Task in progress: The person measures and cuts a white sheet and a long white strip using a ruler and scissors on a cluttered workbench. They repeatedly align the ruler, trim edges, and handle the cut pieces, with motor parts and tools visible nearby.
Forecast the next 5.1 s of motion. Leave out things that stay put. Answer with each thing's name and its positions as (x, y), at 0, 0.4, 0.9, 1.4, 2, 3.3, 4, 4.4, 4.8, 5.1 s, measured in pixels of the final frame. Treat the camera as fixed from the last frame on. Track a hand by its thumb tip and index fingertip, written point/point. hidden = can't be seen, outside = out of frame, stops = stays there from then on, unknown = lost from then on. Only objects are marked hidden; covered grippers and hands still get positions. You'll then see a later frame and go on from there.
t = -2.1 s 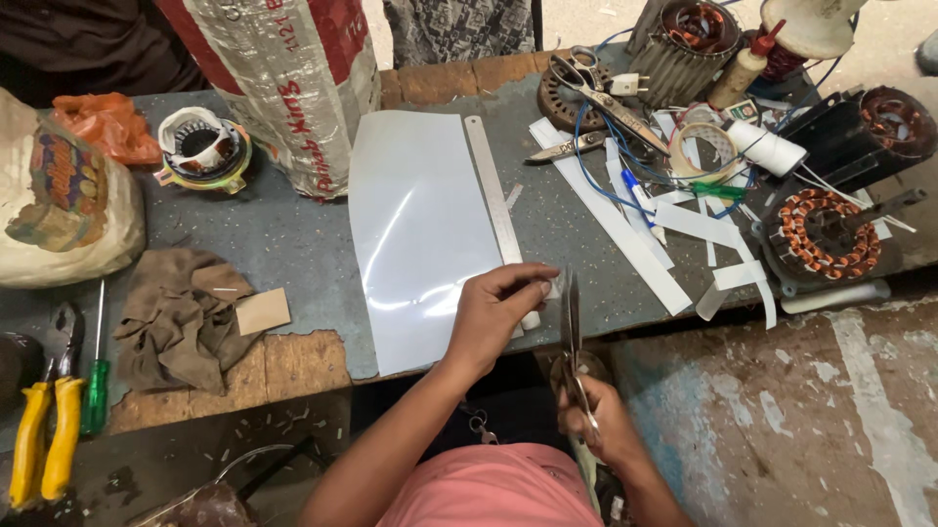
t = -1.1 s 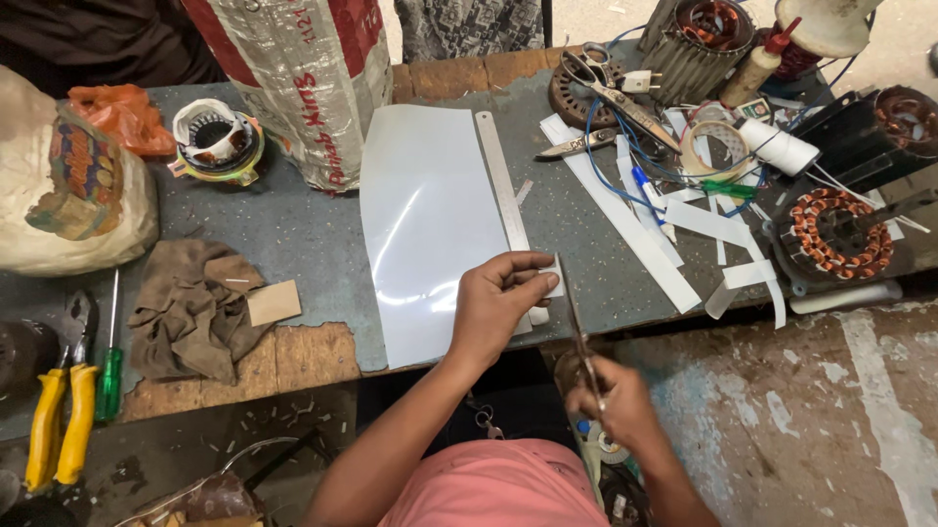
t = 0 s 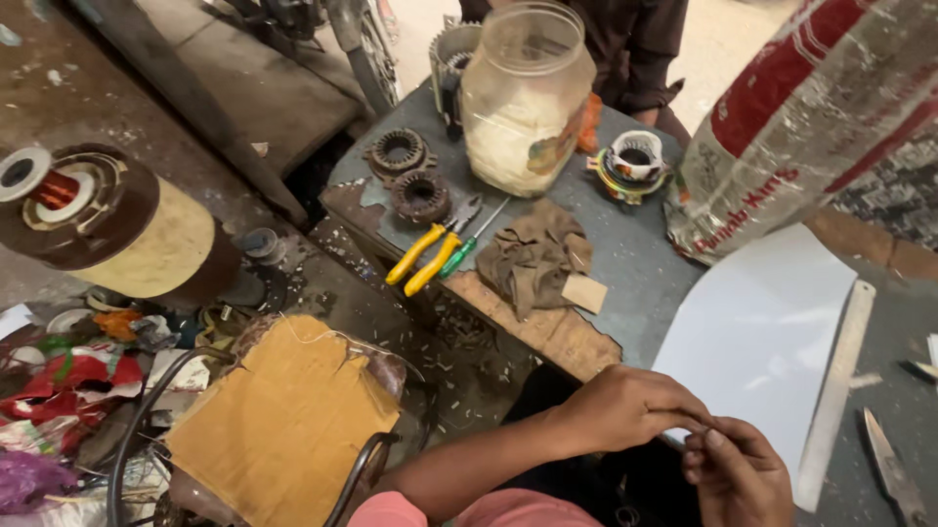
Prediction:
small white square piece: (680, 435) (617, 383) (612, 373) (590, 358) (575, 339) hidden hidden hidden hidden hidden
slotted metal stator ring: (421, 196) (421, 196) (414, 186) (548, 329) (551, 327) (566, 335) (570, 331) (576, 333) stops
left hand: (695, 422)/(706, 410) (533, 262)/(540, 245) (415, 211)/(412, 190) (540, 351)/(541, 328) (548, 350)/(551, 329) (571, 363)/(538, 297) (569, 366)/(533, 296) (572, 371)/(517, 289) (569, 376)/(514, 291) (572, 373)/(524, 294)
right hand: (718, 439)/(712, 423) (630, 396)/(628, 384) (625, 381)/(625, 367) (600, 371)/(604, 360) (581, 343)/(587, 335) (582, 352)/(586, 341) (586, 351)/(590, 339) (603, 361)/(600, 339) (593, 357)/(597, 337) (600, 358)/(598, 337)

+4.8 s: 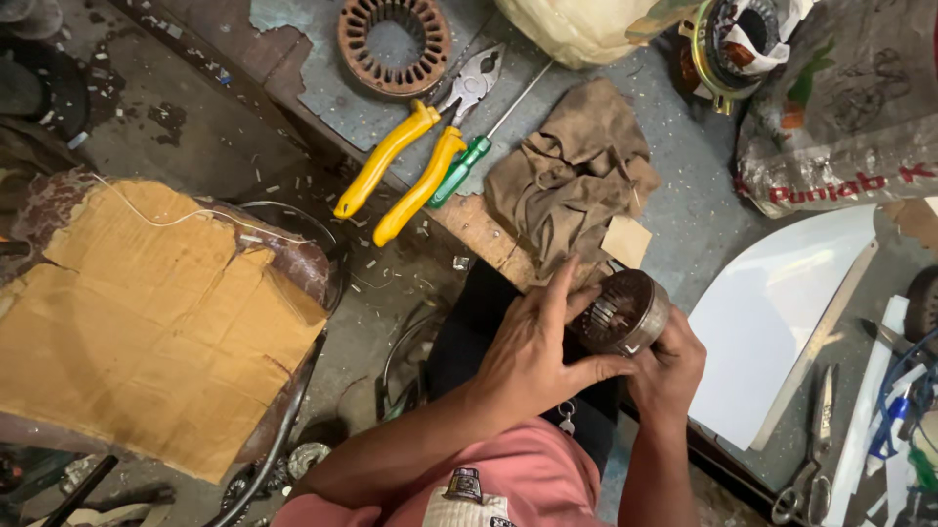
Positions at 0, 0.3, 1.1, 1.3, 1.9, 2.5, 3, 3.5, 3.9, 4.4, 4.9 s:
large metal scissors: (818, 451) (818, 451) (818, 451) (818, 451) (818, 451) (842, 471) (713, 471) (693, 450) (700, 453) (705, 452) (712, 449)
slotted metal stator ring: (623, 313) (616, 306) (599, 268) (593, 268) (599, 270) (653, 302) stops
left hand: (625, 375)/(566, 253) (623, 366)/(573, 254) (571, 269)/(585, 255) (566, 263)/(577, 250) (574, 260)/(578, 244) (775, 433)/(780, 424) (818, 435)/(819, 424) (839, 456)/(839, 440) (848, 460)/(846, 444) (844, 456)/(840, 440) (833, 446)/(832, 434)
right hand: (618, 322)/(629, 301) (624, 322)/(628, 300) (615, 308)/(618, 299) (618, 310)/(619, 298) (617, 308)/(622, 294) (844, 518)/(860, 509) (678, 489)/(673, 483) (661, 483)/(667, 481) (667, 488)/(676, 487) (672, 490)/(679, 493) (680, 481)/(687, 480)

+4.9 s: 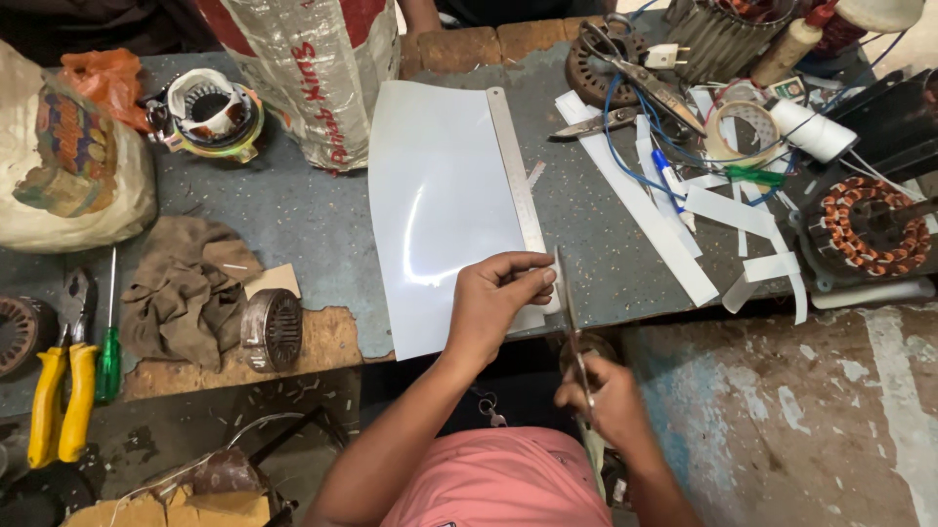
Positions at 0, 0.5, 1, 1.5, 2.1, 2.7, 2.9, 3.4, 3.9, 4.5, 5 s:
large metal scissors: (572, 334) (660, 256) (647, 245) stops
glossy white sheet: (443, 212) (443, 212) (454, 232) (444, 231) (448, 249) (444, 245) (442, 237) stops
steel ruler: (520, 195) (520, 195) (539, 225) (494, 251) (496, 216) (495, 208) stops
small white square piece: (553, 272) (583, 241) (583, 232) stops
short translucent white strip: (535, 174) (535, 174) (535, 174) (535, 174) (539, 164) (520, 291) (508, 326) (511, 336) (516, 333) (495, 199) (480, 102)
left hand: (546, 273)/(551, 260) (588, 251)/(575, 210) (469, 293)/(457, 219) (470, 287)/(455, 223) (488, 239)/(479, 148) (484, 240)/(474, 133) (480, 239)/(471, 128) stops
right hand: (562, 387)/(569, 380) (668, 312)/(679, 297) (567, 341)/(572, 333) (524, 374)/(528, 370) (534, 183)/(549, 178) (529, 302)/(524, 284) (513, 332)/(513, 322) (512, 340)/(515, 330) (514, 344)/(516, 335) (540, 288)/(543, 275) (485, 97)/(484, 90)

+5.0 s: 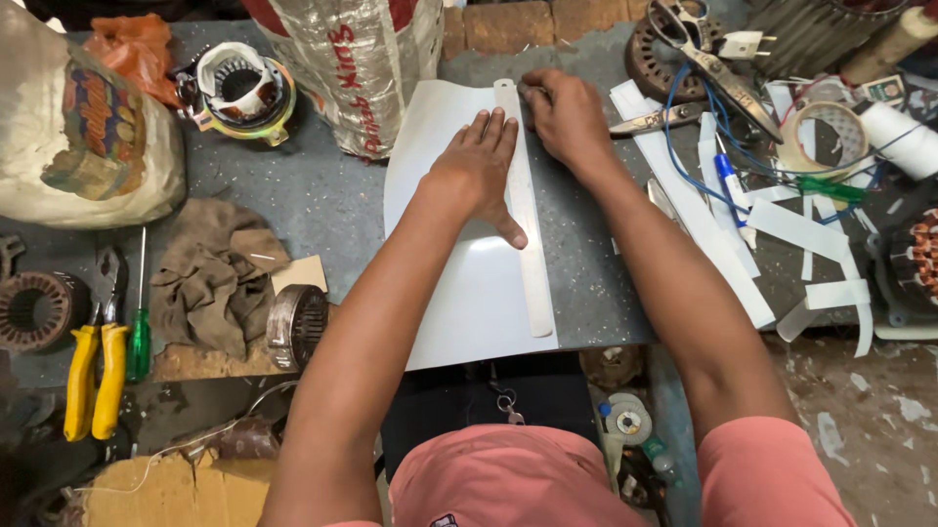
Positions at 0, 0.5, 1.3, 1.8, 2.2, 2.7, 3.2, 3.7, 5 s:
glossy white sheet: (472, 242) (472, 242) (472, 242) (472, 242) (472, 242) (454, 176) (438, 180) stops
steel ruler: (523, 205) (519, 202) (523, 206) (516, 209) (524, 206) (514, 262) (517, 237) stops
short translucent white strip: (522, 91) (512, 82) (515, 90) (506, 89) (542, 291) (526, 165) (521, 164) (526, 162) (517, 161)
left hand: (515, 250)/(509, 117) (513, 251)/(506, 114) (515, 247)/(507, 115) (513, 251)/(503, 120) (514, 254)/(507, 123) (509, 300)/(503, 179) (515, 293)/(503, 171) stops
right hand: (530, 89)/(529, 80) (521, 79)/(515, 72) (529, 92)/(524, 82) (519, 86)/(516, 78) (568, 298)/(554, 282) (540, 164)/(535, 149) (535, 163)/(529, 154) (538, 161)/(532, 152) (527, 164)/(520, 158)

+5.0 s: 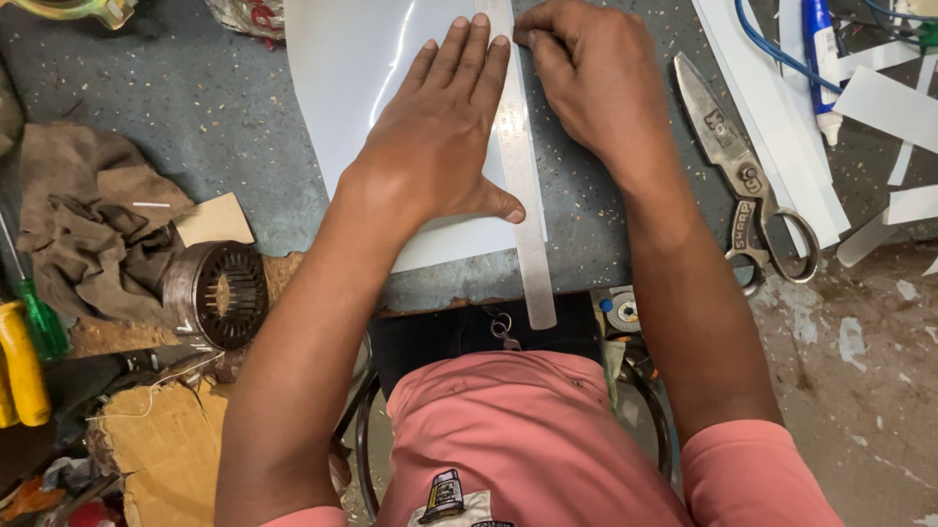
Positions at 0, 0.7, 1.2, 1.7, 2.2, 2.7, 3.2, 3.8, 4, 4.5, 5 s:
glossy white sheet: (388, 81) (388, 81) (388, 81) (388, 81) (432, 128) (528, 300) (581, 511) (424, 510) outside outside outside
steel ruler: (517, 146) (518, 132) (520, 132) (526, 149) (562, 165) (638, 81) stops
short translucent white strip: (519, 38) (535, 134) (535, 143) (576, 157) (622, 174) stops
left hand: (517, 227)/(493, 37) (519, 222)/(500, 28) (520, 224)/(503, 33) (521, 217)/(509, 34) (549, 261)/(527, 87) (679, 350)/(689, 342) (751, 428)/(769, 391) (717, 444)/(704, 414) (669, 438)/(657, 395) (731, 473)/(746, 431) (504, 464)/(518, 433)
right hand: (536, 33)/(526, 22) (569, 142)/(556, 119) (563, 146)/(550, 125) (579, 215)/(574, 174) (601, 306)/(584, 314) (730, 352)/(737, 331) (793, 397)/(798, 390) (751, 423)/(776, 418) (904, 414)/outside (768, 420)/(791, 423) outside

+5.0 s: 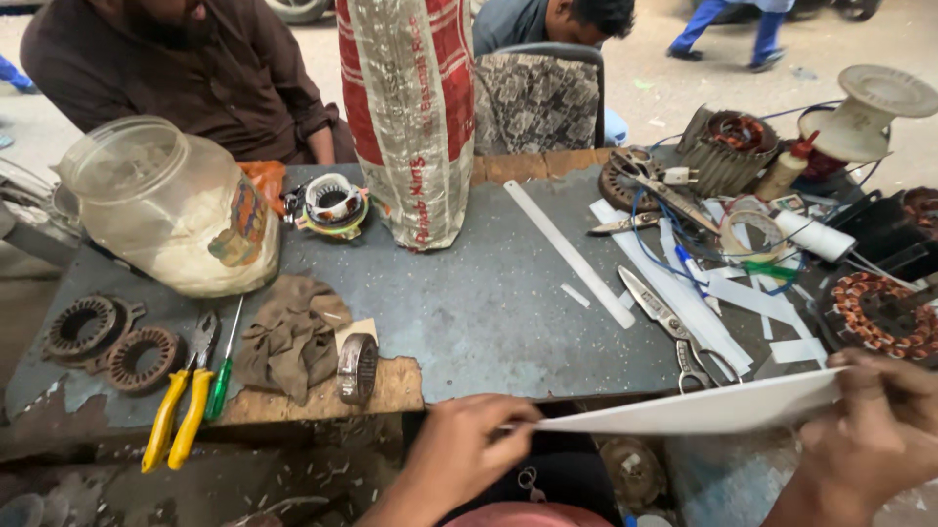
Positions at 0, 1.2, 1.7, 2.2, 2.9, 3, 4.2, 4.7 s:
glossy white sheet: (696, 410) (500, 351) (497, 329) stops
steel ruler: (569, 253) (566, 257) (577, 300) (531, 319) (524, 314) stops
small white square piece: (626, 300) (626, 300) (626, 300) (626, 300) (588, 365) (563, 355) (523, 214) (549, 340)
left hand: (522, 432)/(529, 417) (521, 362)/(516, 292) (519, 346)/(505, 267) (521, 325)/(514, 249) (516, 318)/(500, 244) stops
right hand: (845, 367)/(857, 371) (607, 360)/(618, 326) (613, 396)/(621, 388) (604, 338)/(600, 327) (595, 371)/(593, 357) (566, 367)/(564, 355) (532, 215)/(527, 215) (561, 370)/(549, 337)

